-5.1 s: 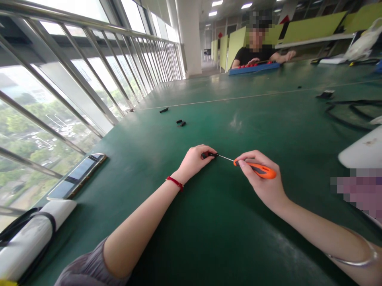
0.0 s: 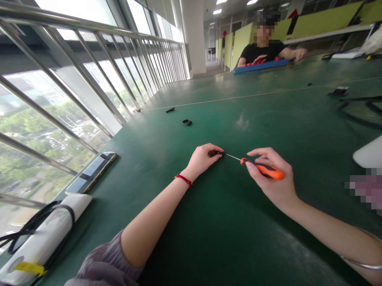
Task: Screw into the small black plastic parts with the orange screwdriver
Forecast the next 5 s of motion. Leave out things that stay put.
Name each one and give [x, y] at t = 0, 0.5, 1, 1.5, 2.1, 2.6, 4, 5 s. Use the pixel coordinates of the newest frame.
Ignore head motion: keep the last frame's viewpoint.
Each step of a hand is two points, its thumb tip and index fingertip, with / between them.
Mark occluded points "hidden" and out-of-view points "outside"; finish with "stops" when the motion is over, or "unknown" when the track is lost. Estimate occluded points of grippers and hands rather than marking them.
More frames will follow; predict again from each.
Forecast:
right hand: [246, 164]/[248, 157] [246, 164]/[249, 162] [249, 164]/[252, 157] [250, 164]/[255, 152] [246, 163]/[249, 160] stops

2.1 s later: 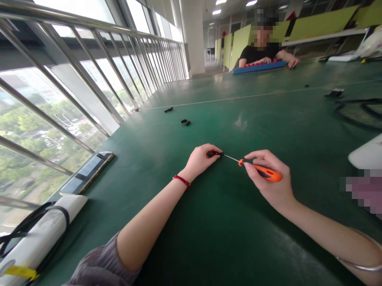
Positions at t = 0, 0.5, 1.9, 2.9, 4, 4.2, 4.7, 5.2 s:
orange and black screwdriver: [260, 170] [260, 168] [260, 168] [260, 169] [257, 161] [260, 170] stops

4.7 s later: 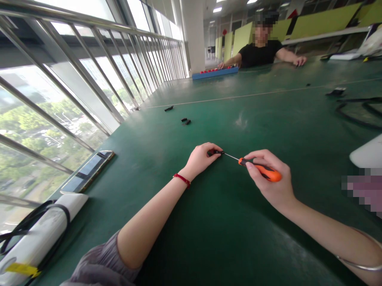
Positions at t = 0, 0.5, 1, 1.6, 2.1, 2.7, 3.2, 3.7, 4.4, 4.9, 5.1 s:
orange and black screwdriver: [260, 169] [260, 168] [261, 168] [258, 159] [259, 161] [260, 168] [261, 167] [260, 169] [260, 170] [260, 169] [259, 165]
right hand: [245, 164]/[246, 163] [246, 164]/[247, 162] [246, 163]/[248, 158] [247, 163]/[251, 155] [248, 163]/[253, 153] [245, 164]/[248, 157] [243, 164]/[247, 161] [245, 164]/[246, 163] [245, 164]/[251, 150] [243, 164]/[247, 154] [245, 163]/[248, 158]

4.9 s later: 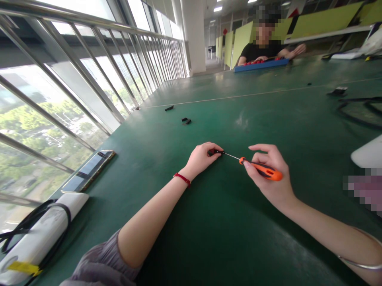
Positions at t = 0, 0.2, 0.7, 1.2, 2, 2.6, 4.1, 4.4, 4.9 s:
orange and black screwdriver: [261, 168] [260, 164] [260, 161] [259, 160] [261, 169] [261, 168] [259, 160] [261, 169] [261, 169]
right hand: [244, 164]/[248, 154] [246, 163]/[249, 157] [247, 162]/[250, 156] [247, 163]/[250, 155] [244, 165]/[244, 162] [245, 164]/[247, 161] [249, 163]/[252, 154] [243, 165]/[246, 162] [244, 163]/[246, 160]

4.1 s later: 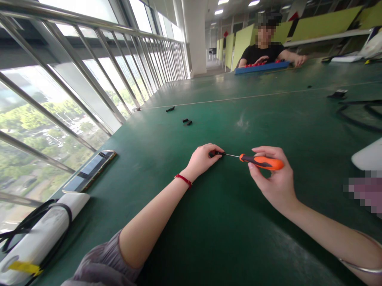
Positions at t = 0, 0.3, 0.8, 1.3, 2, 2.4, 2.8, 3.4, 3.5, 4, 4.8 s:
orange and black screwdriver: [260, 161] [262, 170] [262, 170] [261, 169] [263, 167] [260, 162] [261, 168] [260, 165] [260, 163] [261, 161] [261, 170]
right hand: [249, 165]/[253, 156] [244, 166]/[247, 163] [244, 165]/[247, 161] [245, 165]/[247, 162] [248, 164]/[257, 150] [251, 165]/[254, 156] [249, 165]/[250, 160] [248, 165]/[250, 158] [249, 165]/[253, 155] [249, 164]/[253, 156] [247, 165]/[247, 161]

